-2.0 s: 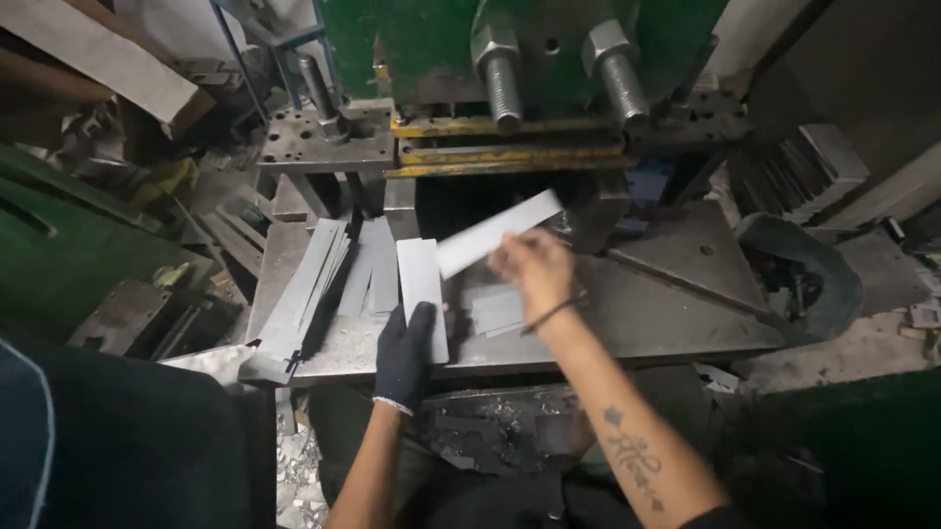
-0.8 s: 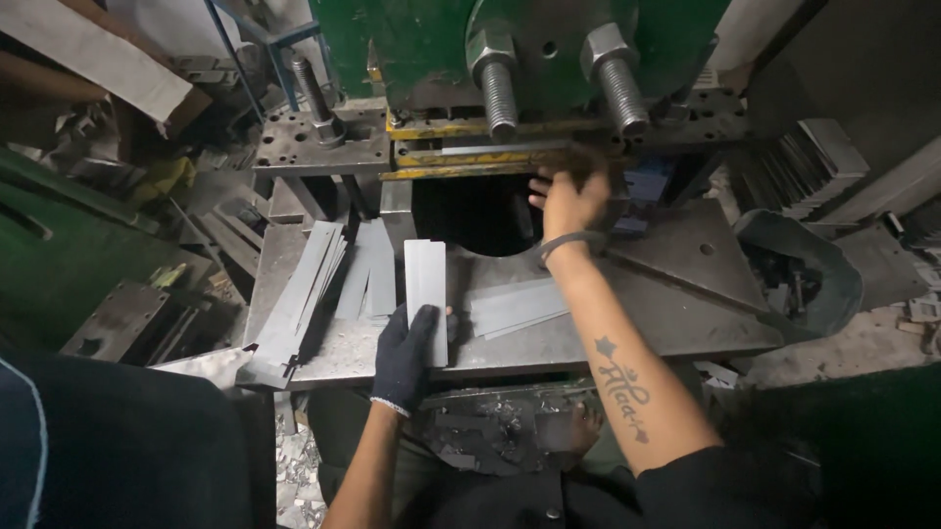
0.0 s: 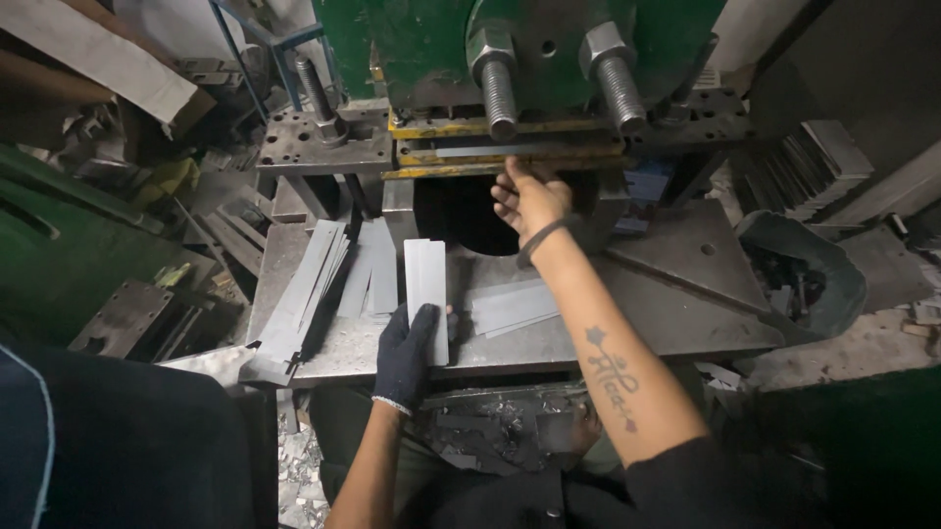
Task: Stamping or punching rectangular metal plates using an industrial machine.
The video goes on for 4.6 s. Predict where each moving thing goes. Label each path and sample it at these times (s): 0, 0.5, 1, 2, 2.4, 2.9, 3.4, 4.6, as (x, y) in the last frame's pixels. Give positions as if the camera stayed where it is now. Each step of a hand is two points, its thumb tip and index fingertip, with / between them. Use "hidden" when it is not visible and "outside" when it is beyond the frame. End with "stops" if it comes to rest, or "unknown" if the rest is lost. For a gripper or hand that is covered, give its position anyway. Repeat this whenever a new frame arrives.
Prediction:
grey rectangular metal plate: (500, 150) (497, 147) (501, 147) (520, 313) stops
grey rectangular metal plate: hidden hidden hidden hidden (461, 317) (481, 292) (462, 327) (491, 155)
grey rectangular metal plate: hidden hidden hidden hidden hidden (475, 284) (460, 342) (447, 321)
left hand: (429, 307)/(430, 301) (434, 307)/(431, 304) (441, 302)/(437, 303) (430, 311)/(421, 305) (458, 326)/(440, 316) (410, 307)/(419, 308) (456, 322)/(430, 308) (444, 321)/(424, 307)
right hand: (513, 162)/(521, 173) (523, 157)/(531, 169) (521, 156)/(529, 170) (537, 306)/(536, 312) (473, 312)/(481, 306) (491, 283)/(491, 271) (473, 313)/(471, 309) (514, 167)/(533, 164)

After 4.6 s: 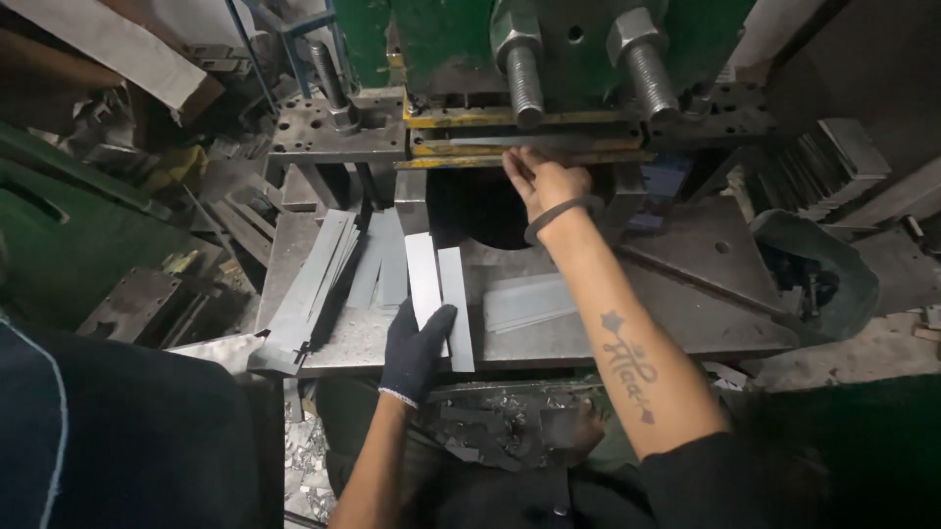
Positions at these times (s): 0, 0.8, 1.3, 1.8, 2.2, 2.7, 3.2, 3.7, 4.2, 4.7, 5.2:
grey rectangular metal plate: (507, 141) (508, 139) (513, 144) (541, 308) (538, 301) (538, 301) (538, 301) (538, 301) (538, 301) hidden hidden
grey rectangular metal plate: (456, 309) (453, 305) (451, 305) (454, 308) (469, 304) (505, 140) (511, 139) (516, 149) (523, 161) (541, 305) (544, 298)
left hand: (453, 309)/(433, 294) (453, 305)/(427, 290) (450, 305)/(427, 292) (452, 307)/(432, 293) (456, 307)/(439, 300) (449, 299)/(444, 296) (442, 297)/(445, 300) (438, 298)/(436, 288) (436, 295)/(426, 283) (442, 299)/(406, 294) (428, 307)/(429, 296)
right hand: (528, 155)/(547, 153) (538, 144)/(548, 150) (543, 157)/(536, 146) (551, 317)/(553, 320) (473, 305)/(478, 299) (523, 148)/(528, 151) (534, 144)/(541, 151) (532, 143)/(540, 152) (540, 168)/(541, 174) (515, 307)/(514, 312) (457, 357)/(461, 347)

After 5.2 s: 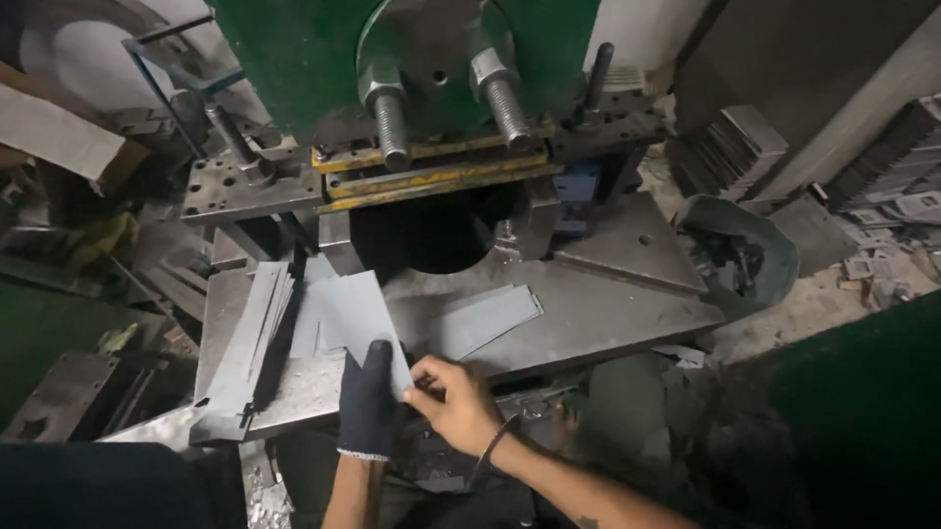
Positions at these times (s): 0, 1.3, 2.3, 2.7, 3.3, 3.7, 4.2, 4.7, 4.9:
grey rectangular metal plate: hidden hidden hidden hidden (416, 329) (417, 339) (437, 238) (408, 178) (407, 178)
left hand: (378, 352)/(380, 340) (397, 374)/(397, 331) (400, 364)/(398, 340) (391, 382)/(395, 334) (377, 351)/(391, 343) (398, 362)/(398, 345) (380, 347)/(396, 342) (392, 339)/(399, 334) (381, 347)/(398, 341)
right hand: (412, 397)/(414, 387) (585, 486)/(549, 480) (545, 424)/(503, 460) (465, 445)/(406, 457) (415, 384)/(427, 375) (423, 362)/(425, 367) (458, 255)/(467, 253) (436, 179)/(445, 180) (450, 181)/(448, 185)

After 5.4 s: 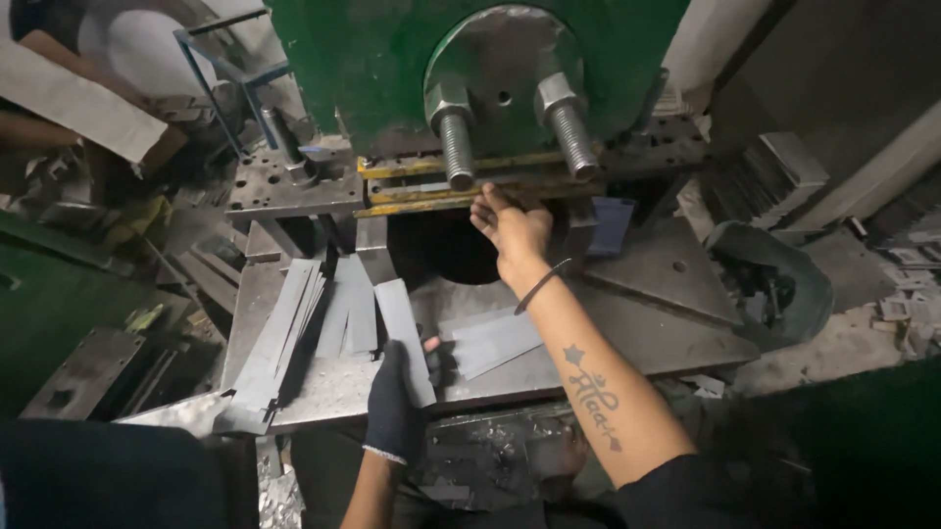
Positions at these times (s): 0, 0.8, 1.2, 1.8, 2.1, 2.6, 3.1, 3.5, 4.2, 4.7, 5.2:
grey rectangular metal plate: (463, 185) (507, 279) (508, 345) (508, 345) (508, 345) (508, 345) (508, 345) (508, 345) hidden hidden hidden
grey rectangular metal plate: hidden hidden (444, 350) (480, 200) (471, 186) (473, 188) (483, 196) (491, 203) (508, 346) stops
left hand: (391, 344)/(438, 343) (410, 353)/(409, 344) (433, 363)/(429, 350) (410, 351)/(423, 362) (413, 351)/(430, 358) (413, 351)/(429, 358) (405, 348)/(435, 341) (405, 349)/(436, 344) (430, 364)/(437, 356) (422, 360)/(424, 345) (421, 359)/(424, 345)
right hand: (491, 191)/(487, 194) (513, 292)/(507, 291) (492, 343)/(492, 343) (503, 218)/(514, 220) (498, 204)/(497, 192) (503, 198)/(506, 198) (506, 197)/(510, 192) (516, 211)/(520, 214) (472, 345)/(470, 333) (636, 203)/(638, 194) (632, 229)/(633, 222)

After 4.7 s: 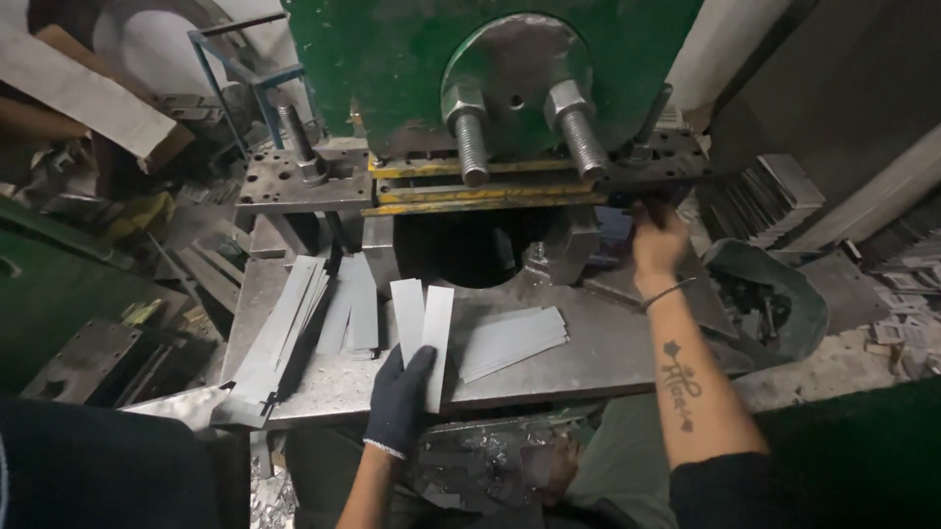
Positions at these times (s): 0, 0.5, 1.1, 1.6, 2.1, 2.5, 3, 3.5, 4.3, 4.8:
grey rectangular metal plate: (437, 347) (436, 345) (449, 338) (483, 184) (485, 178) (488, 187) (492, 197) (511, 345) stops
grey rectangular metal plate: hidden hidden hidden hidden hidden hidden hidden (429, 343) (496, 214) (484, 185)
left hand: (426, 356)/(428, 342) (425, 355)/(428, 342) (426, 353)/(433, 350) (427, 354)/(434, 345) (418, 340)/(442, 343) (432, 369)/(431, 338) (416, 349)/(431, 352) (433, 348)/(417, 339) (430, 334)/(427, 332) (423, 340)/(428, 334)
right hand: (640, 208)/(643, 200) (636, 234)/(638, 226) (461, 339)/(461, 335) (505, 202)/(503, 192) (514, 205)/(514, 196) (509, 195)/(510, 193) (514, 210)/(522, 207) (515, 340)/(514, 345) (511, 219)/(517, 219) (503, 196)/(506, 199)

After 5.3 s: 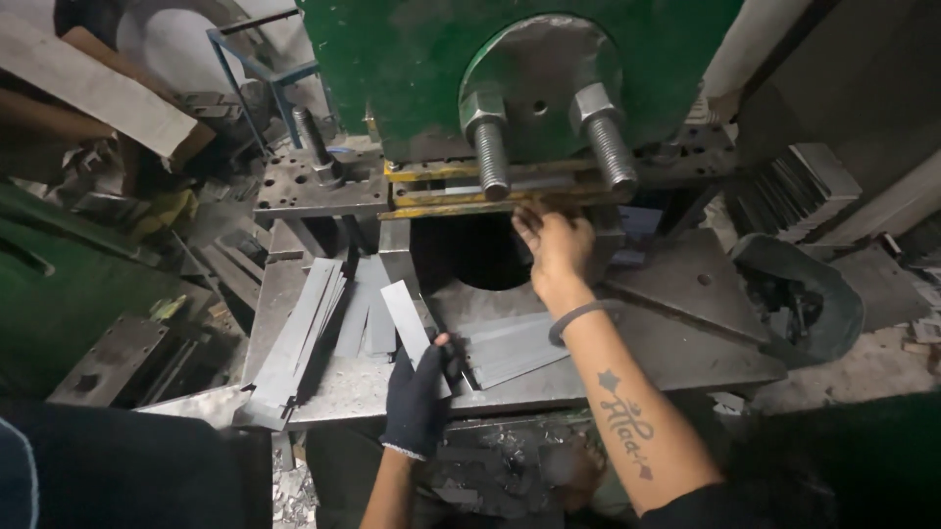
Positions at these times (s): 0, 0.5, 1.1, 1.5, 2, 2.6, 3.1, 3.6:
stack of grey metal plates: (413, 335) (414, 334) (417, 335) (417, 335) (420, 333) (457, 334) (489, 409) (468, 436)
grey rectangular metal plate: (500, 188) (492, 190) (498, 188) (499, 189) (497, 188) (511, 245) (523, 293) (529, 351)
left hand: (440, 344)/(445, 340) (441, 342)/(446, 342) (441, 346)/(445, 340) (443, 345)/(444, 340) (466, 364)/(449, 345) (462, 378)/(457, 339) (461, 413)/(466, 391) (443, 440)/(450, 398)
right hand: (546, 218)/(549, 206) (564, 214)/(596, 180) (528, 186)/(530, 191) (525, 192)/(526, 198) (522, 189)/(523, 197) (523, 189)/(520, 190) (536, 304)/(530, 305) (545, 356)/(538, 359)

